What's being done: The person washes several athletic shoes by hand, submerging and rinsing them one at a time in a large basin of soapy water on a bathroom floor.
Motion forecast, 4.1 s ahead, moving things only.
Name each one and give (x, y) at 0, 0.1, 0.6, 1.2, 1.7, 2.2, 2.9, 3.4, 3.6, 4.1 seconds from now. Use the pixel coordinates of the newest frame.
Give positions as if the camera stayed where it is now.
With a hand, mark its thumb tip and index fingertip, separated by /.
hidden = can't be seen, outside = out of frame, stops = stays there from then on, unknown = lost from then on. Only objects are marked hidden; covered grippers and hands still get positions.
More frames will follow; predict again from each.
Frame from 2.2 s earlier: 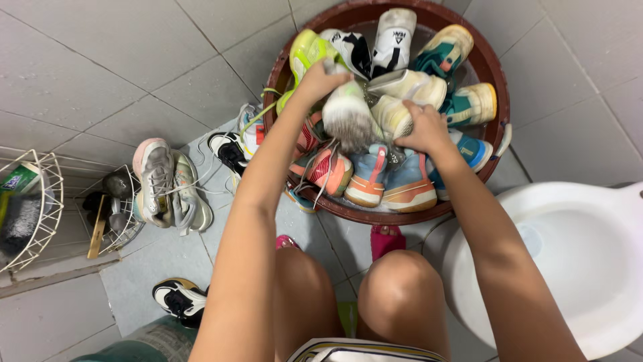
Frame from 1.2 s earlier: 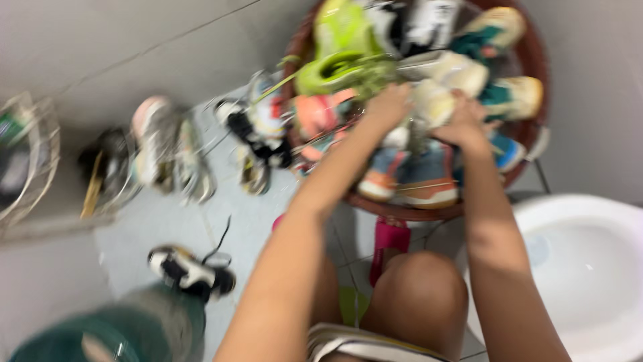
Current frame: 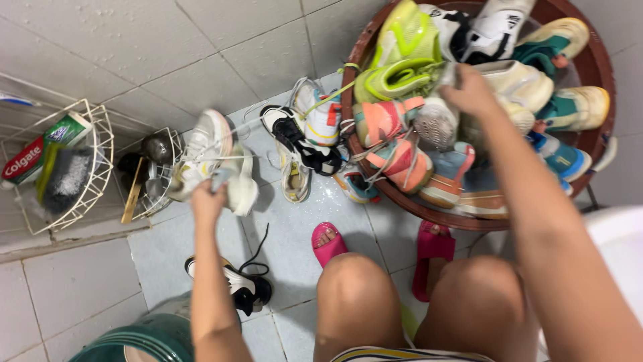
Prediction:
white and pale green sneaker: (440, 113) (439, 115) (444, 133) (443, 143) (465, 134) stops
white and pale green sneaker: (239, 179) (237, 189) (291, 142) (458, 102) (477, 90) (453, 86) (477, 75) (419, 89) (417, 80) (436, 96)
neon yellow sneaker: (394, 80) (394, 80) (394, 80) (394, 80) (394, 80) (403, 85) (426, 64) (409, 69) (405, 59) (392, 77)
cream sneaker: (514, 82) (514, 82) (514, 82) (514, 82) (514, 82) (514, 82) (514, 82) (514, 82) (514, 82) (502, 95)
cream sneaker: (512, 116) (512, 116) (512, 116) (512, 116) (512, 116) (512, 116) (512, 116) (512, 116) (512, 116) (524, 138)
left hand: (224, 184)/(216, 189) (219, 181)/(211, 184) (275, 175)/(256, 152) (466, 88)/(464, 86) (513, 44)/(523, 9) (372, 104)/(380, 68) (403, 77)/(416, 44) (392, 97)/(390, 61) (385, 82)/(382, 44) (517, 152)/(531, 129)
right hand: (442, 90)/(456, 68) (429, 86)/(456, 57) (460, 107)/(475, 107) (461, 126)/(465, 131) (465, 94)/(522, 40) (474, 92)/(477, 66) (476, 105)/(491, 79) (406, 111)/(428, 86) (412, 104)/(425, 85) (515, 121)/(529, 77)

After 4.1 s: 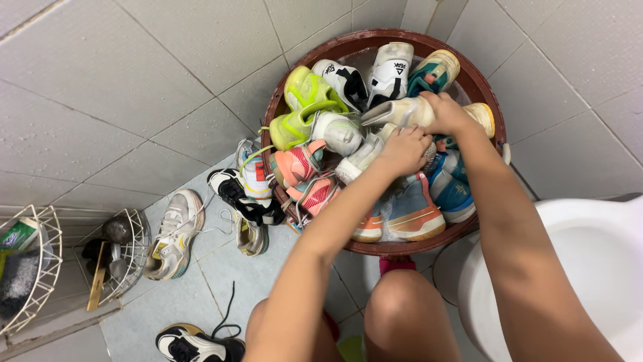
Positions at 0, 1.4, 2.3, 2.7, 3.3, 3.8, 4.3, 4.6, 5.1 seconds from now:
black and white sneaker with gum sole: (243, 197) (208, 223) (196, 240) (243, 257) (399, 178) (401, 165) (398, 165) (402, 164) (396, 171)
cream sneaker: (402, 113) (386, 92) stops
cream sneaker: (420, 147) hidden (395, 142) (393, 138) (394, 129) stops
left hand: (423, 160)/(427, 137) (276, 224)/(260, 214) (167, 222)/(174, 230) (187, 190)/(206, 189) (363, 118)/(359, 137) (367, 139)/(363, 149) (391, 175)/(392, 139) (387, 175)/(385, 143) (386, 182)/(380, 157)
right hand: (419, 132)/(418, 94) (397, 154)/(397, 140) (360, 168)/(354, 158) (404, 161)/(403, 151) (412, 206)/(428, 166) (386, 194)/(400, 146) (403, 185)/(399, 140) (404, 184)/(401, 143) (401, 190)/(395, 152)

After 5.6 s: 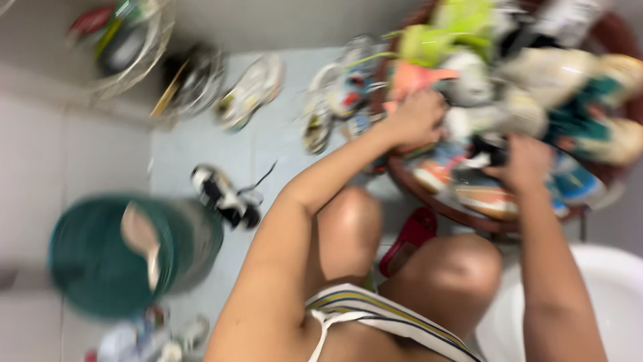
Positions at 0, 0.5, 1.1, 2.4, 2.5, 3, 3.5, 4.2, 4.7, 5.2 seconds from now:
black and white sneaker with gum sole: (489, 151) (496, 158) (513, 149) stops
black and white sneaker with gum sole: (225, 197) (219, 199) (248, 170) outside outside outside outside (583, 53) (543, 89) (519, 105)
cream sneaker: (520, 113) (520, 113) (520, 113) (520, 113) (520, 113) (516, 122) (541, 133) (560, 124) stops
left hand: (438, 134)/(442, 108) (248, 212)/(227, 213) (232, 156)/(233, 161) (591, 18)/(588, 40) (541, 74)/(519, 80) (535, 99)/(510, 85) (588, 116)/(573, 101) (549, 106)/(552, 87) (528, 105)/(539, 68) (517, 99)/(518, 86)
right hand: (485, 171)/(505, 140) (490, 179)/(518, 147) (450, 156)/(465, 125) outside outside outside outside (570, 99)/(610, 45) (530, 114)/(559, 73) (508, 125)/(537, 86)

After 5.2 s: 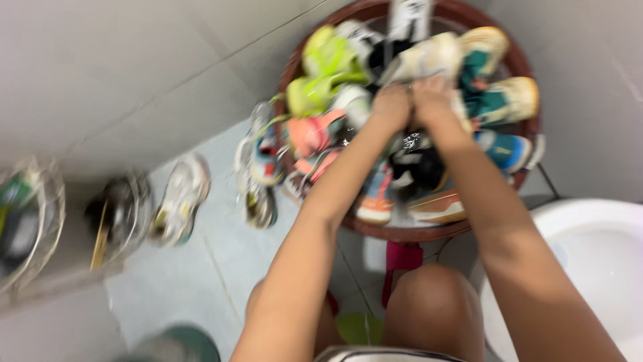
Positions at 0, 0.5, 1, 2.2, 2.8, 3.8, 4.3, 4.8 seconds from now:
black and white sneaker with gum sole: (410, 111) (405, 94) (409, 97) (426, 91) stops
white sneaker with red heel stripe: (265, 149) (258, 132) (272, 177) hidden outside outside outside outside
cream sneaker: (427, 58) (427, 58) (427, 58) (427, 58) (449, 45) (453, 43) (448, 54) (444, 52)
left hand: (406, 104)/(402, 92) (271, 166)/(268, 145) (271, 185)/(263, 170) outside (420, 62)/(426, 50) (441, 66)/(438, 22) (431, 72)/(427, 47) (445, 15)/outside
right hand: (412, 127)/(418, 84) (422, 125)/(436, 74) (419, 129)/(426, 93) unknown

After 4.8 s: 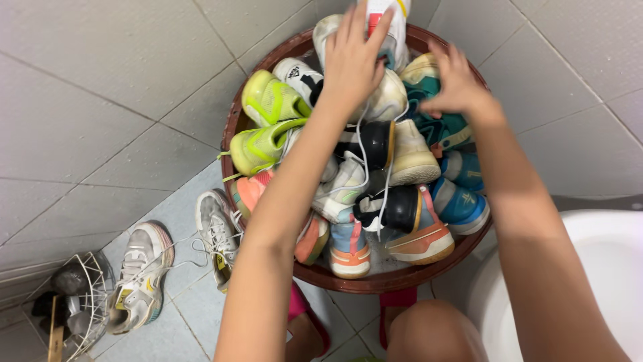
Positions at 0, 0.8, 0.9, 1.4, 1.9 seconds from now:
white sneaker with red heel stripe: (387, 30) (402, 37) (403, 39) (401, 38) (395, 50)
teal and cream sneaker: (422, 80) (427, 58) (432, 59) (444, 68) (435, 78)
left hand: (374, 63)/(386, 18) (381, 32)/(386, 22) (382, 39)/(386, 25) (386, 46)/(394, 12) (163, 215)/(158, 210)
right hand: (416, 108)/(428, 41) (423, 96)/(424, 34) (436, 88)/(440, 21) (438, 100)/(466, 26) (428, 102)/(461, 51)

